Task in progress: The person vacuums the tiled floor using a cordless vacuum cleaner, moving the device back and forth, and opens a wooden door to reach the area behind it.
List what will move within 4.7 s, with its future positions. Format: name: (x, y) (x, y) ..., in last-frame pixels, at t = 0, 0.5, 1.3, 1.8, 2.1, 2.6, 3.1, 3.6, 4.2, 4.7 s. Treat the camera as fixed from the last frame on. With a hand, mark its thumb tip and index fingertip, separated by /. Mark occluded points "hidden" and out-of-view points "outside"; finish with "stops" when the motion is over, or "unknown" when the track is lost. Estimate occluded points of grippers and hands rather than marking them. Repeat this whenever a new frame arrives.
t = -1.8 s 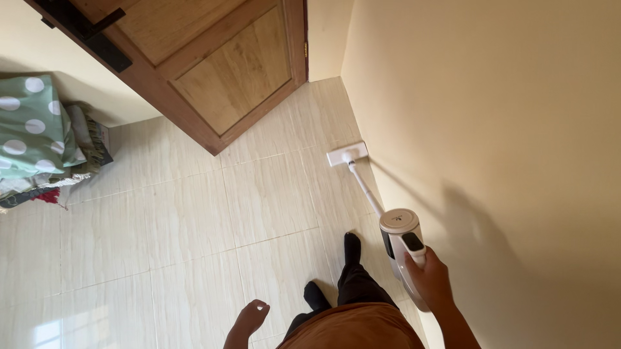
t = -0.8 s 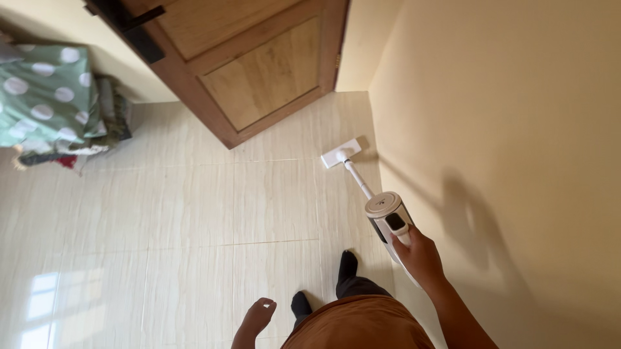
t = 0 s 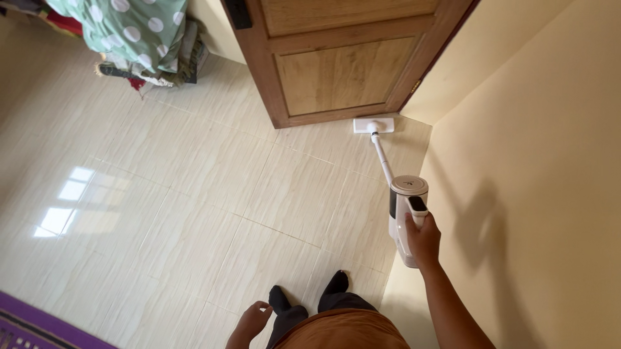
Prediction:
white cordless stick vacuum cleaner: (408, 192) (409, 209) (379, 308) outside outside (413, 315) (430, 265) (425, 234) (374, 268) (319, 302)
left hand: (273, 306)/(269, 306) (273, 309)/(268, 308) (248, 322)/(245, 317) (268, 323)/(264, 318) (287, 321)/(282, 315) (278, 324)/(273, 320) (300, 299)/(295, 295) (346, 295)/(341, 291) (364, 321)/(359, 290) (311, 335)/(304, 325)
right hand: (407, 214)/(415, 213) (408, 235)/(418, 232) (374, 345)/(384, 338) outside outside (409, 346)/(414, 344) (421, 295)/(425, 291) (415, 258)/(419, 257) (360, 293)/(361, 289) (343, 339)/(343, 325)

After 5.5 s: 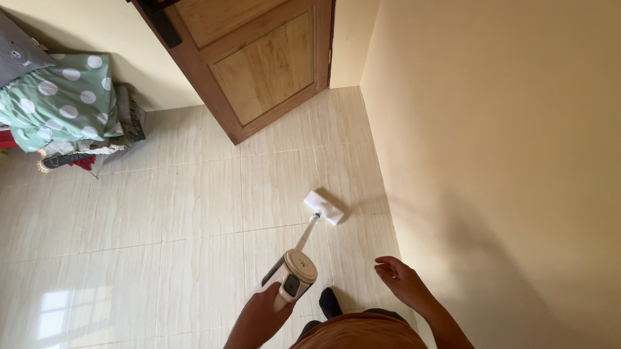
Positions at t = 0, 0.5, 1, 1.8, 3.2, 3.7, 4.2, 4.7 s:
white cordless stick vacuum cleaner: (296, 270) (311, 263) (321, 248) (285, 258) (290, 257) (319, 259) (311, 267) (292, 277)
left hand: (294, 303)/(286, 298) (314, 296)/(303, 288) (317, 276)/(313, 270) (279, 294)/(276, 287) (284, 291)/(282, 283) (311, 289)/(305, 284) (304, 298)/(299, 293) (294, 308)/(287, 309)
right hand: (378, 270)/(377, 263) (376, 279)/(375, 272) (385, 290)/(386, 283) (377, 292)/(377, 284) (387, 304)/(388, 296) (390, 316)/(391, 308) (384, 310)/(384, 302) (385, 266)/(385, 260)

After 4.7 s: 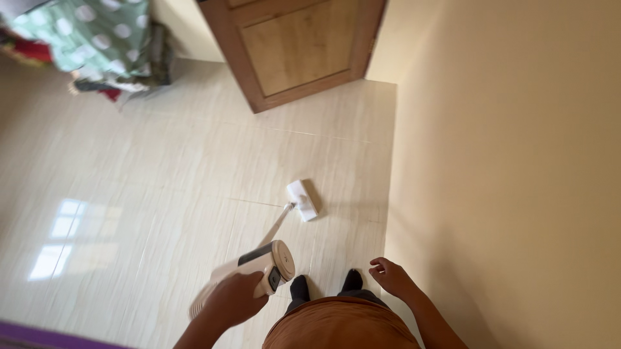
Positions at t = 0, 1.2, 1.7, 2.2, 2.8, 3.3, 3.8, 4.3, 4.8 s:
white cordless stick vacuum cleaner: (271, 262) (292, 199) (306, 191) (321, 169) (305, 129) (285, 129) (319, 113) (317, 102) (265, 106)
left hand: (266, 293)/(259, 292) (311, 222)/(305, 223) (322, 219)/(326, 212) (297, 236)/(294, 231) (280, 243)/(279, 249) (303, 229)/(302, 234) (299, 204)/(300, 209) (278, 183)/(278, 188) (235, 192)/(239, 193)
right hand: (371, 270)/(373, 265) (337, 243)/(338, 230) (311, 233)/(326, 214) (342, 199)/(344, 180) (327, 143)/(328, 130) (307, 139)/(306, 128) (345, 124)/(344, 113) (336, 113)/(343, 108) (280, 122)/(286, 115)

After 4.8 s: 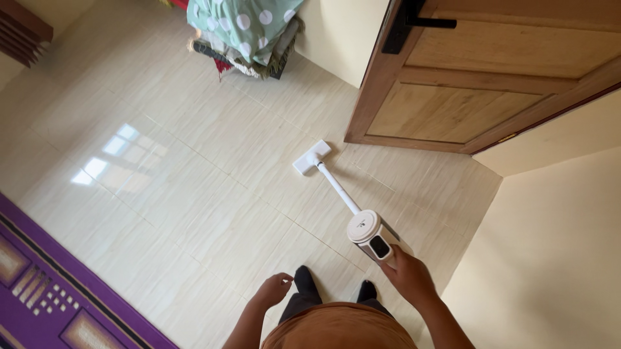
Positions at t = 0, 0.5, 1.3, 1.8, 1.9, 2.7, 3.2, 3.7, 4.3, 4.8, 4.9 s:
white cordless stick vacuum cleaner: (366, 229) (332, 229) (291, 214) (256, 220) (253, 223) (259, 232) (266, 232) (267, 230) (281, 224) (296, 217) (296, 218)
left hand: (290, 282)/(291, 279) (297, 258)/(296, 255) (297, 247)/(302, 247) (254, 251)/(251, 256) (250, 255)/(246, 260) (245, 265)/(242, 266) (248, 264)/(247, 264) (249, 263)/(246, 263) (267, 255)/(266, 254) (283, 250)/(282, 247) (283, 250)/(282, 247)
right hand: (380, 261)/(386, 249) (341, 261)/(350, 250) (304, 264)/(314, 243) (344, 284)/(347, 297) (344, 283)/(345, 296) (338, 283)/(349, 295) (339, 278)/(360, 289) (339, 279)/(361, 285) (340, 279)/(362, 290) (339, 288)/(362, 299) (339, 289)/(363, 300)

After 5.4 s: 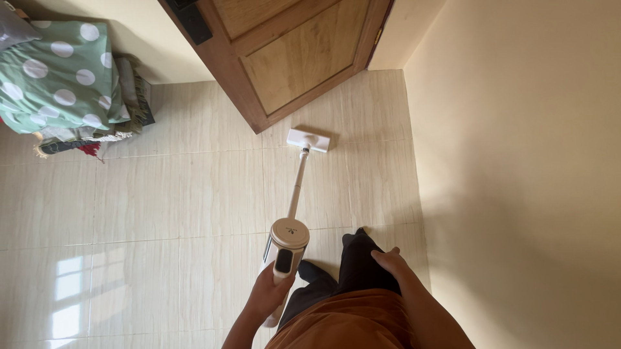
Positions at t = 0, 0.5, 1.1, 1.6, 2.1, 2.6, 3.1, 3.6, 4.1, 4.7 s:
white cordless stick vacuum cleaner: (288, 238) (288, 244) (297, 231) (282, 271) (291, 257) (282, 247) (273, 285) outside (274, 343) (261, 271)
left hand: (294, 275)/(292, 272) (293, 281)/(291, 281) (304, 266)/(300, 264) (288, 307)/(286, 300) (303, 287)/(302, 295) (296, 274)/(296, 278) (286, 313)/(282, 319) outside outside (275, 294)/(273, 303)
right hand: (373, 254)/(401, 249) (373, 255)/(401, 249) (375, 258)/(407, 252) (386, 251)/(405, 244) (382, 269)/(390, 258) (389, 287)/(395, 277) (391, 329)/(397, 317) outside/(438, 344) outside/(414, 343) (373, 347)/(379, 337)

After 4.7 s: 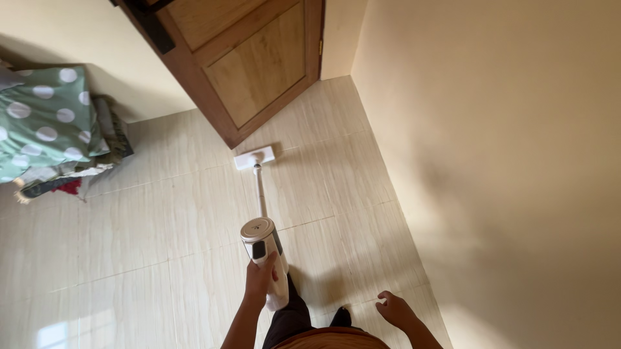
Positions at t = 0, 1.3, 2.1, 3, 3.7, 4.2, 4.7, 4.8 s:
white cordless stick vacuum cleaner: (259, 235) (266, 282) (287, 223) (266, 252) (276, 231) (314, 177) (357, 134) (368, 128)
left hand: (275, 253)/(273, 264) (277, 315)/(267, 311) (298, 247)/(291, 253) (273, 281)/(269, 286) (281, 259)/(275, 257) (321, 203)/(314, 202) (369, 157)/(358, 161) (381, 149)/(368, 156)
right hand: (373, 302)/(378, 294) (378, 274)/(377, 274) (375, 278)/(377, 272) (380, 286)/(381, 281) (357, 265)/(356, 260) (332, 228)/(332, 224) (361, 186)/(364, 174) (368, 179)/(372, 164)

